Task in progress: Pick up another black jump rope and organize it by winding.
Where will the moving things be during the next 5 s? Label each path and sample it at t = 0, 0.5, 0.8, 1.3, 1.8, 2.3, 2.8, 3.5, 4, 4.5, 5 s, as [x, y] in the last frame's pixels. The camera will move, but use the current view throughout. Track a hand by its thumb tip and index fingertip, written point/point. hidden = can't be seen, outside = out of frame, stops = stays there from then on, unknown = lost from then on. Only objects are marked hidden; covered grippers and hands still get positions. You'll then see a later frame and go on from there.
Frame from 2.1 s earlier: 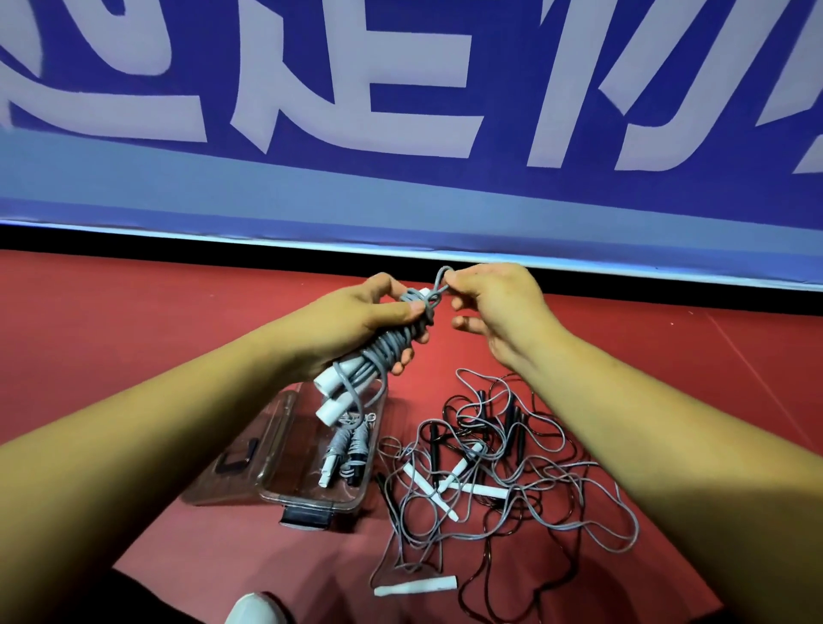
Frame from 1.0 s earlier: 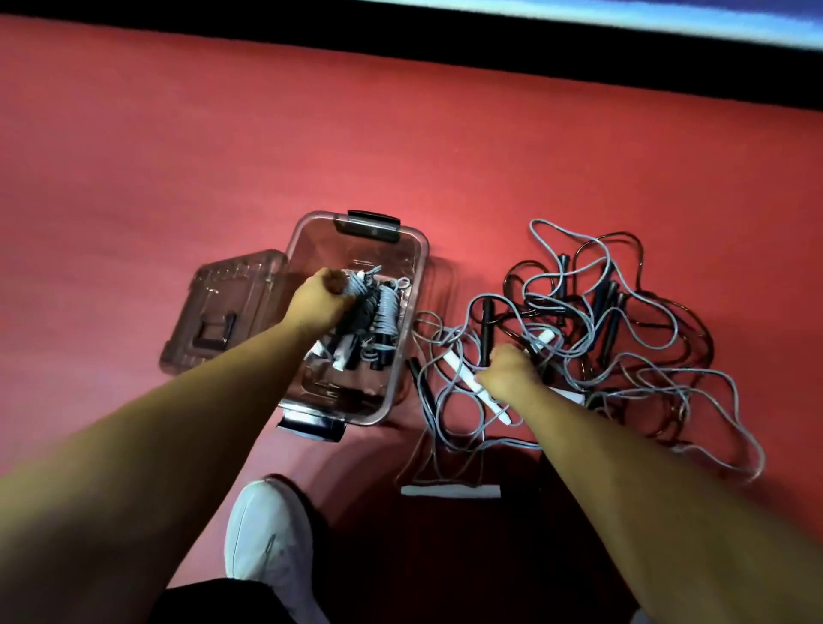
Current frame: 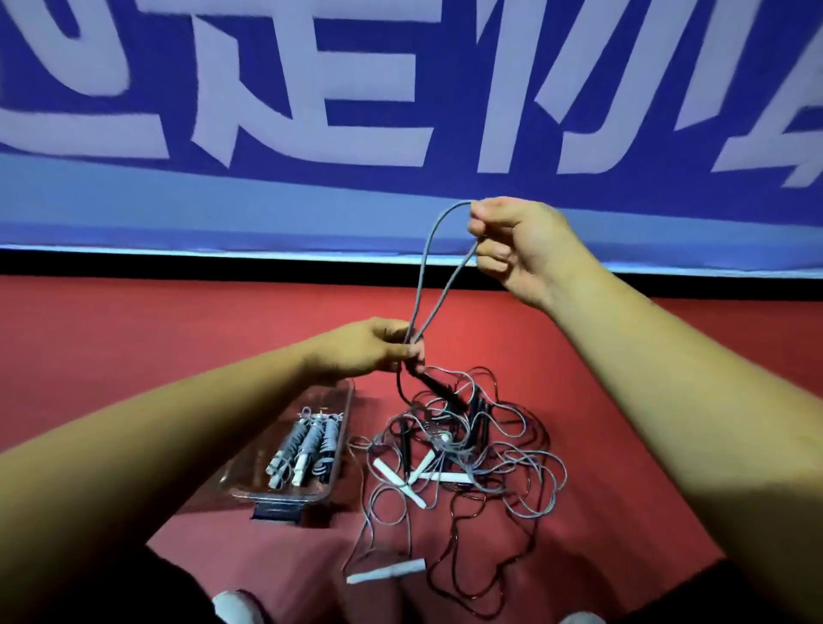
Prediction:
gray jump rope with black handles: [428, 367] [407, 351] [413, 326] [311, 300] [282, 279] [344, 324] [333, 295] [326, 320] [254, 297] [332, 330] [252, 316]
left hand: [421, 350]/[422, 361] [376, 281]/[390, 290] [415, 288]/[411, 312] [340, 262]/[339, 268] [317, 241]/[310, 253] [399, 305]/[407, 308] [368, 283]/[350, 268] [391, 296]/[384, 311] [289, 263]/[290, 276] [394, 310]/[389, 333] [287, 298]/[288, 312]
right hand: [473, 213]/[480, 215] [398, 348]/[398, 358] [403, 302]/[402, 333] [417, 337]/[409, 352] [460, 366]/[472, 379] [405, 309]/[408, 328] [458, 338]/[445, 346] [402, 322]/[396, 338] [455, 354]/[466, 366] [391, 305]/[397, 326] [453, 324]/[462, 338]

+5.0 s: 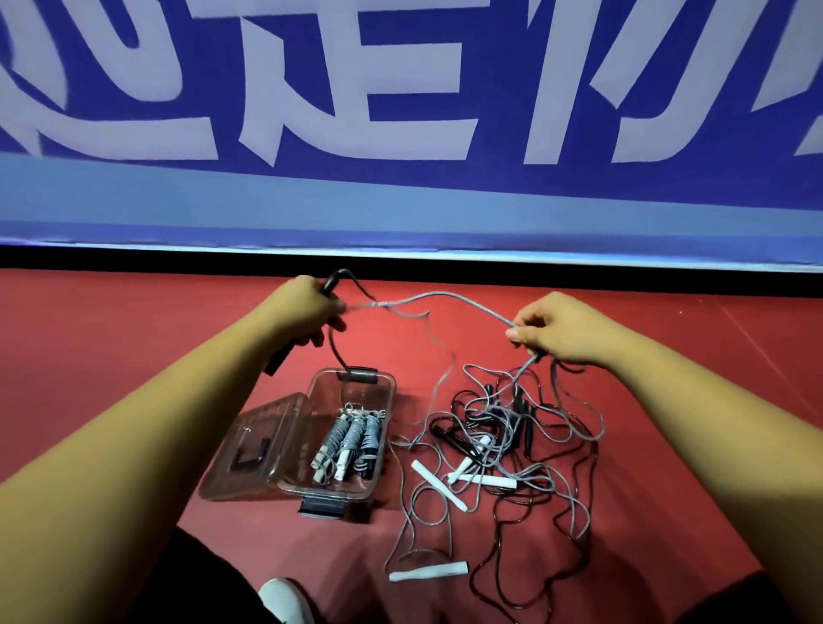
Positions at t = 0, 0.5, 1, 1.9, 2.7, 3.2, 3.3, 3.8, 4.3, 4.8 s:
gray jump rope with black handles: [306, 323] [385, 321] [316, 314] [360, 281] [314, 296] [375, 300] [409, 315] [378, 299] [348, 327] [342, 280]
left hand: [337, 302]/[337, 317] [439, 294]/[436, 319] [356, 292]/[355, 306] [382, 243]/[383, 258] [312, 267]/[319, 274] [411, 278]/[418, 275] [453, 289]/[459, 291] [402, 257]/[400, 273] [385, 315]/[387, 321] [360, 239]/[361, 248]
right hand: [505, 331]/[515, 346] [459, 298]/[462, 314] [521, 329]/[526, 343] [500, 340]/[503, 348] [535, 338]/[533, 338] [495, 321]/[488, 315] [481, 319]/[472, 314] [506, 328]/[487, 319] [493, 320]/[489, 320] [515, 364]/[522, 371]

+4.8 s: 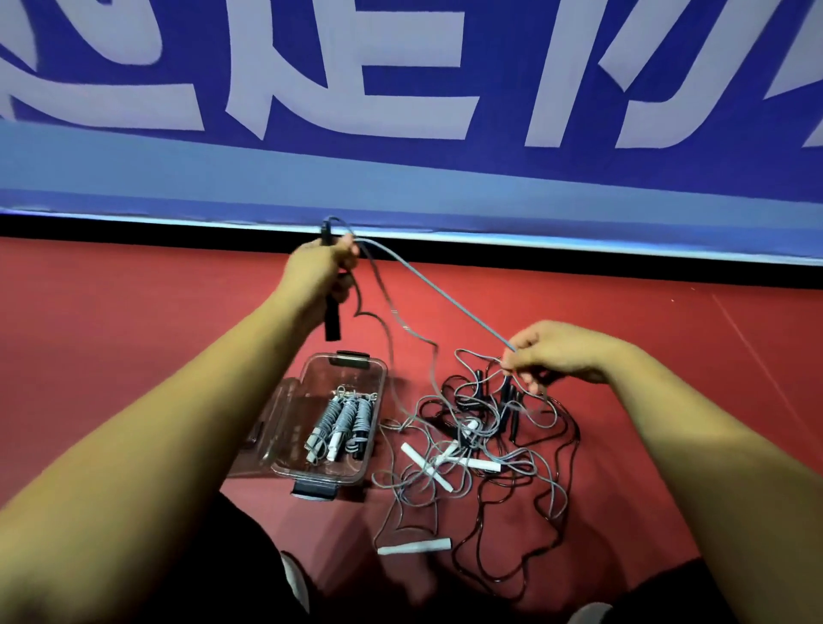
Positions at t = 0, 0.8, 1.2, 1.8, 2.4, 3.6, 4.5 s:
gray jump rope with black handles: [332, 282] [332, 286] [387, 323] [353, 305] [431, 362] [411, 253] [380, 253]
left hand: [351, 238]/[351, 250] [353, 242]/[357, 254] [432, 302]/[442, 308] [376, 275]/[380, 285] [471, 340]/[472, 354] [429, 268]/[429, 267] [393, 238]/[416, 253]
right hand: [501, 368]/[508, 376] [486, 366]/[486, 378] [450, 313]/[446, 333] [483, 300]/[479, 314] [469, 283]/[469, 280] [501, 274]/[498, 293] [412, 341]/[397, 360]

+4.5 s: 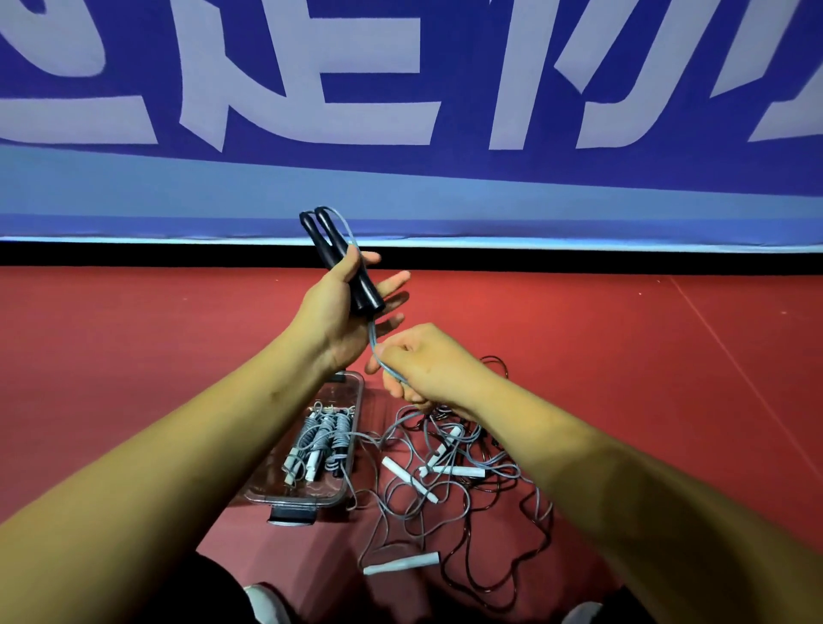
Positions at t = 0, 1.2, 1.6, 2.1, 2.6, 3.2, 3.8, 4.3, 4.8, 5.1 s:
gray jump rope with black handles: [345, 264] [376, 299] [366, 328] [396, 300] [270, 277] [322, 363] [449, 373] [352, 281] [380, 343] [419, 374]
left hand: [358, 248]/[383, 262] [393, 320]/[385, 331] [359, 356]/[356, 349] [395, 341]/[396, 321] [280, 314]/[273, 298] [301, 367]/[308, 360] [454, 429]/[432, 416] [368, 303]/[353, 282] [370, 359]/[384, 336] [428, 408]/[423, 379]
right hand: [383, 354]/[369, 375] [503, 273]/[504, 282] [494, 297]/[492, 300] [490, 298]/[489, 309] [410, 363]/[408, 385] [405, 335]/[408, 350] [483, 322]/[476, 329] [430, 351]/[422, 366] [419, 353]/[427, 371] [435, 320]/[439, 336]

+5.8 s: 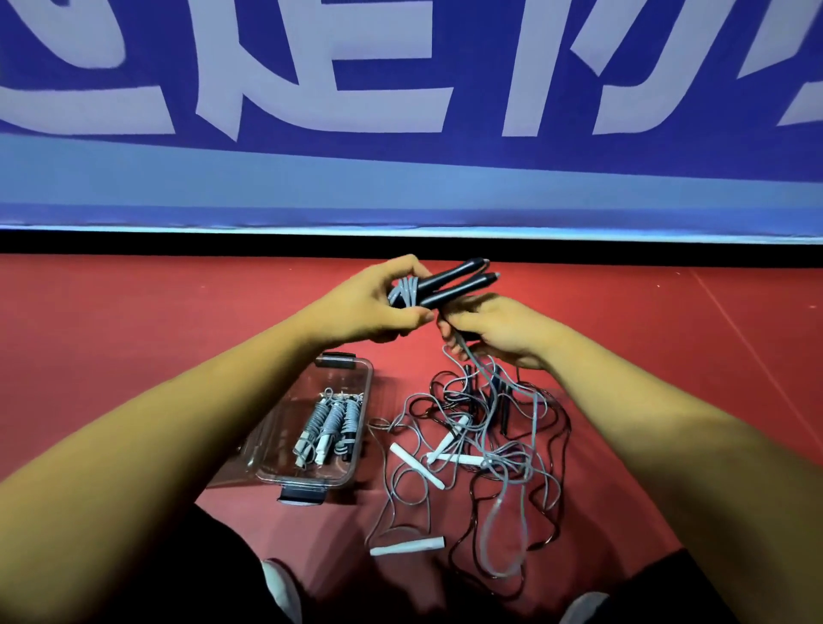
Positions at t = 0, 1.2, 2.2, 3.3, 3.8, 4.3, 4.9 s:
gray jump rope with black handles: [418, 291] [432, 344] [346, 271] [379, 250] [307, 238] [360, 331] [399, 292]
left hand: [429, 316]/[428, 293] [440, 367]/[445, 345] [344, 294]/[334, 273] [399, 264]/[397, 247] [327, 245]/[311, 240] [353, 343]/[354, 325] [419, 319]/[419, 301]
right hand: [441, 318]/[442, 334] [449, 307]/[452, 307] [415, 335]/[419, 341] [431, 300]/[431, 313] [440, 350]/[443, 358] [436, 283]/[424, 290] [482, 289]/[481, 298]

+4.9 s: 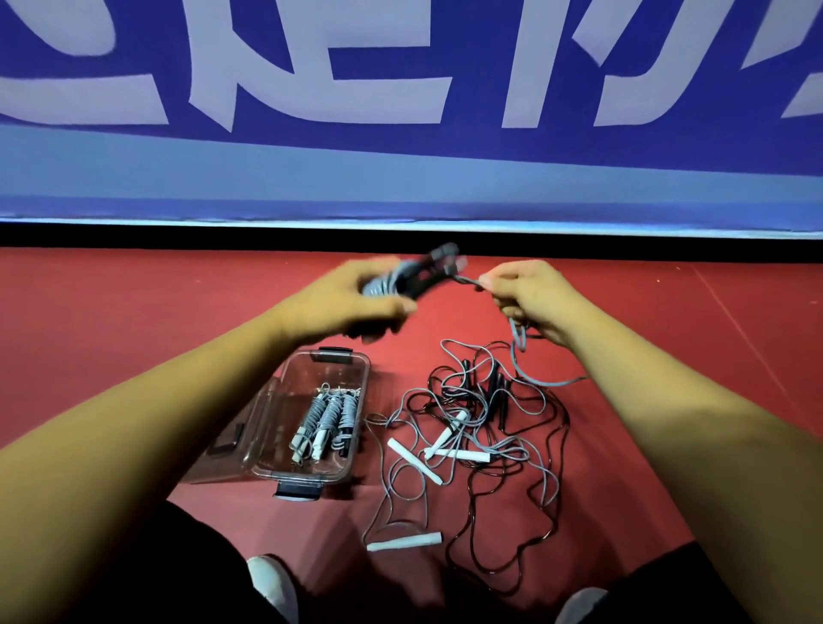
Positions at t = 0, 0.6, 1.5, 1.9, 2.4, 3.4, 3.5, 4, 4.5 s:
gray jump rope with black handles: [395, 284] [287, 234] [395, 373] [418, 324] [337, 255] [425, 340] [425, 331] [355, 251] [413, 319]
left hand: [415, 312]/[415, 294] [317, 239]/[296, 230] [405, 392]/[377, 378] [434, 338]/[447, 309] [345, 269]/[338, 257] [434, 362]/[409, 351] [440, 355]/[430, 336] [381, 266]/[367, 254] [425, 338]/[406, 319]
right hand: [480, 282]/[479, 291] [436, 325]/[432, 335] [474, 235]/[463, 253] [518, 251]/[508, 268] [410, 327]/[406, 328] [453, 264]/[451, 277] [455, 272]/[452, 279] [417, 311]/[412, 327] [431, 279]/[431, 292]

